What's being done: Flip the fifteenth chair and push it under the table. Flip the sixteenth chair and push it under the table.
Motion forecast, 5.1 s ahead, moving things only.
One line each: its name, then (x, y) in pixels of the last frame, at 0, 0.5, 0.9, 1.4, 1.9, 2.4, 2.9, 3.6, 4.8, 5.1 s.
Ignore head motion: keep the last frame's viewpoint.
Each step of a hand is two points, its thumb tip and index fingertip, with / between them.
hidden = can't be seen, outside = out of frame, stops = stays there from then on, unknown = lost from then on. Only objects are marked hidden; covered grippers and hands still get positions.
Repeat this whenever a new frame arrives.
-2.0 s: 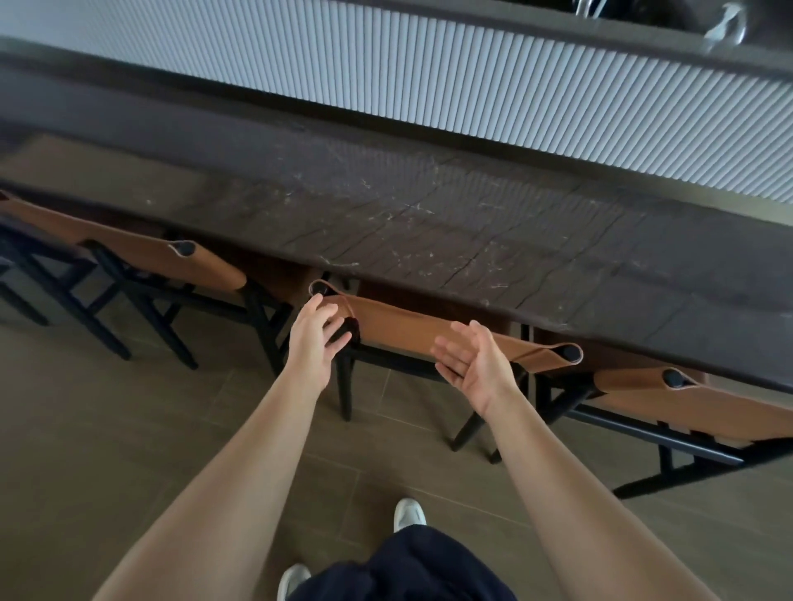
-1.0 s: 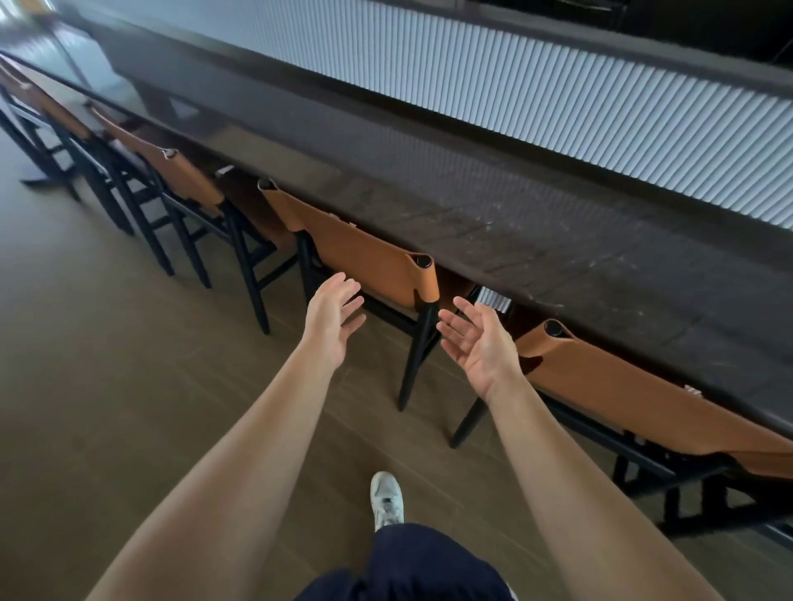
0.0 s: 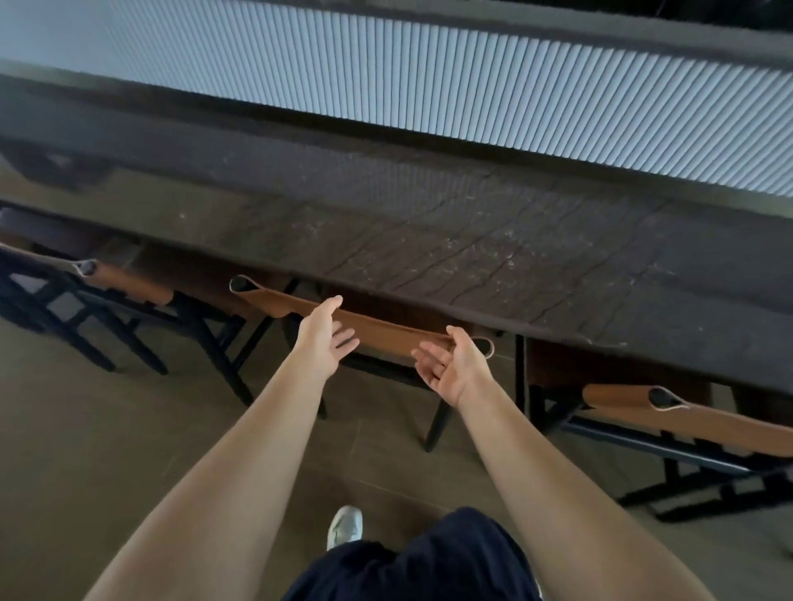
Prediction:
tan leather chair with black frame: (378, 337) (374, 335) (376, 339) (388, 350) (404, 350) stops
left hand: (343, 300)/(333, 304) (329, 302)/(333, 303) (335, 302)/(335, 300) (350, 323)/(349, 313) (372, 320)/(366, 309) (371, 315)/(368, 314) (341, 326)/(346, 320) (36, 389)/(42, 364) outside outside/(0, 240)
right hand: (441, 329)/(434, 337) (428, 328)/(428, 334) (428, 335)/(432, 331) (445, 357)/(454, 348) (469, 347)/(476, 344) (479, 334)/(474, 345) (446, 343)/(437, 348) (179, 372)/(173, 368) (54, 262)/(77, 275) (63, 258)/(87, 270)

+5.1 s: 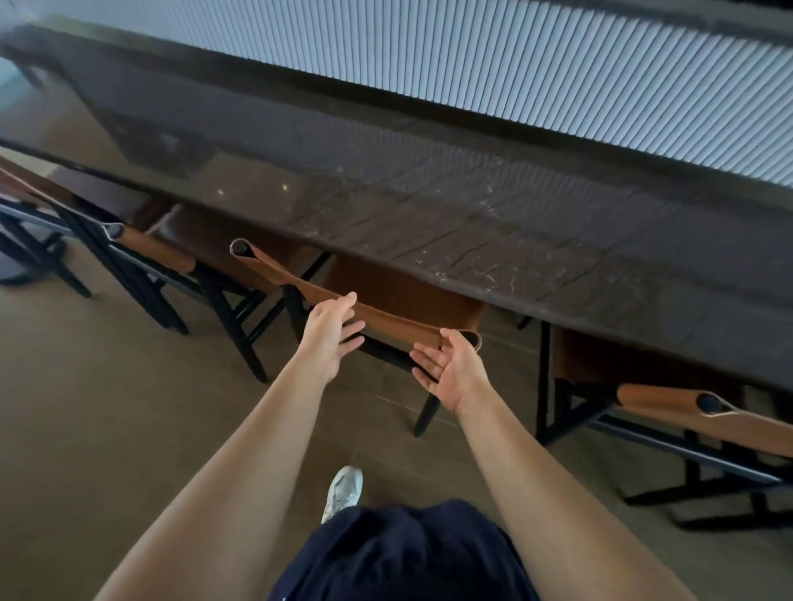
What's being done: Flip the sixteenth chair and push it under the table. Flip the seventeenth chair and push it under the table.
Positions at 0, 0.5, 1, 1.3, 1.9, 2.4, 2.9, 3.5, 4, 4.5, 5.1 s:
tan leather chair with black frame: (378, 322) (377, 325) (384, 330) (402, 343) (428, 335) (417, 325) (424, 333) (443, 334) (455, 326) stops
left hand: (354, 297)/(346, 301) (323, 282)/(311, 277) (331, 291)/(328, 284) (359, 309)/(351, 302) (396, 293)/(389, 287) (382, 279)/(379, 273) (389, 293)/(381, 283) (413, 287)/(405, 285) (384, 275)/(382, 283) (220, 288)/(233, 285) outside/(14, 288)
right hand: (436, 333)/(433, 338) (424, 315)/(420, 323) (428, 336)/(440, 326) (466, 351)/(481, 344) (502, 330)/(511, 325) (487, 314)/(485, 317) (494, 340)/(504, 334) (519, 325)/(518, 328) (507, 323)/(489, 328) (362, 312)/(342, 308) (155, 289)/(137, 294)

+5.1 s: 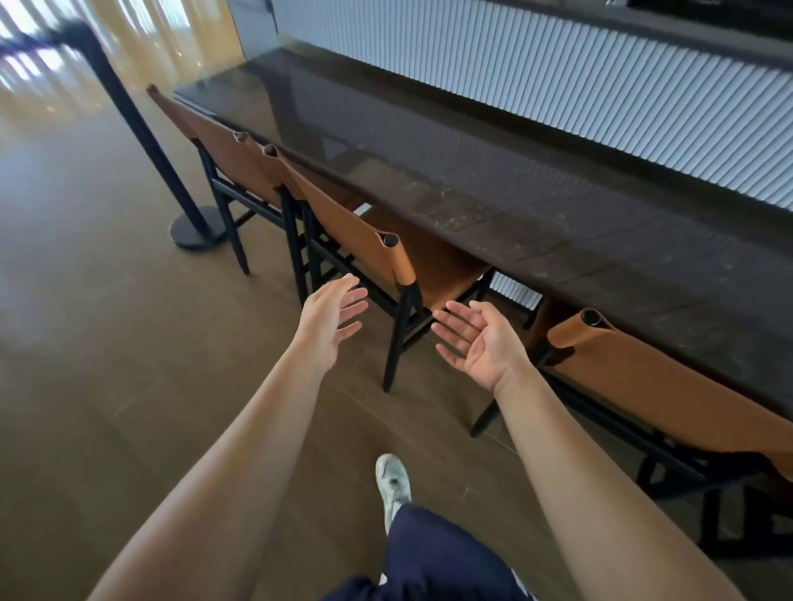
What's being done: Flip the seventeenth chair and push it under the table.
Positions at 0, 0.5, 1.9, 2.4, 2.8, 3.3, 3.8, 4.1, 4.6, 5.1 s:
tan leather chair with black frame: (353, 238) (353, 238) (370, 259) (394, 277) (411, 282) (408, 274) (428, 287) stops
left hand: (356, 278)/(361, 280) (321, 203)/(326, 215) (331, 191)/(333, 198) (361, 214)/(365, 217) (378, 212)/(381, 213) (374, 206)/(379, 207) (395, 217)/(396, 218) (396, 210)/(397, 216) (342, 180)/(347, 185) (213, 153)/(221, 151)
right hand: (471, 307)/(446, 307) (393, 237)/(376, 247) (384, 239)/(392, 235) (429, 260)/(438, 256) (448, 259)/(458, 256) (439, 251)/(449, 248) (466, 261)/(472, 261) (469, 253)/(466, 258) (417, 219)/(405, 224) (287, 174)/(277, 176)

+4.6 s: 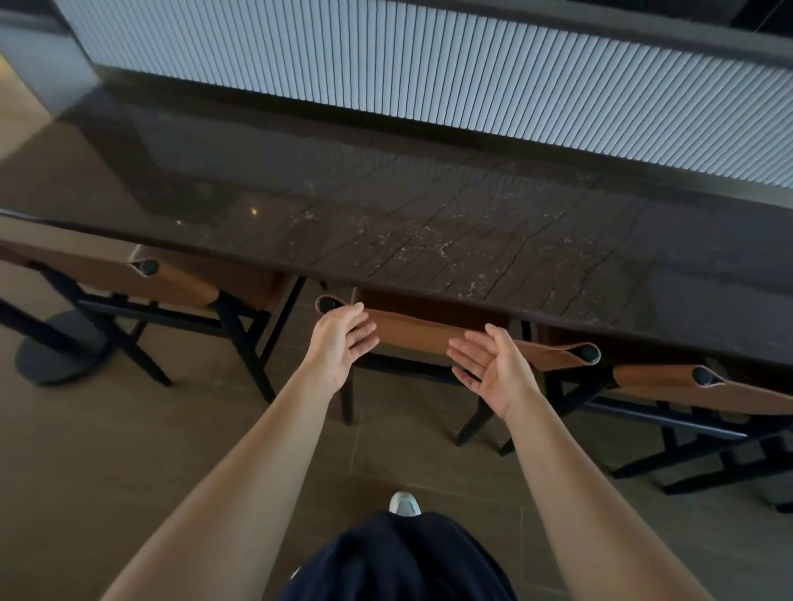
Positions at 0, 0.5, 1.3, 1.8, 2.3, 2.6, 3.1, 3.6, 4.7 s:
tan leather chair with black frame: (130, 280) (130, 280) (130, 280) (130, 280) (137, 288) (132, 287) (137, 295) (159, 286) (44, 278)
left hand: (360, 308)/(361, 306) (153, 354)/(163, 342) outside/(14, 275) outside/(0, 254) (9, 223)/(25, 240) (16, 239)/(34, 244) (34, 262)/(54, 260) (78, 257)/(87, 251) outside/(23, 247)
right hand: (483, 330)/(461, 335) (304, 348)/(280, 349) (136, 273)/(121, 286) (101, 262)/(108, 277) (116, 257)/(128, 269) (120, 274)/(132, 266) (148, 287)/(159, 278) (188, 279)/(194, 273) (124, 310)/(125, 307)

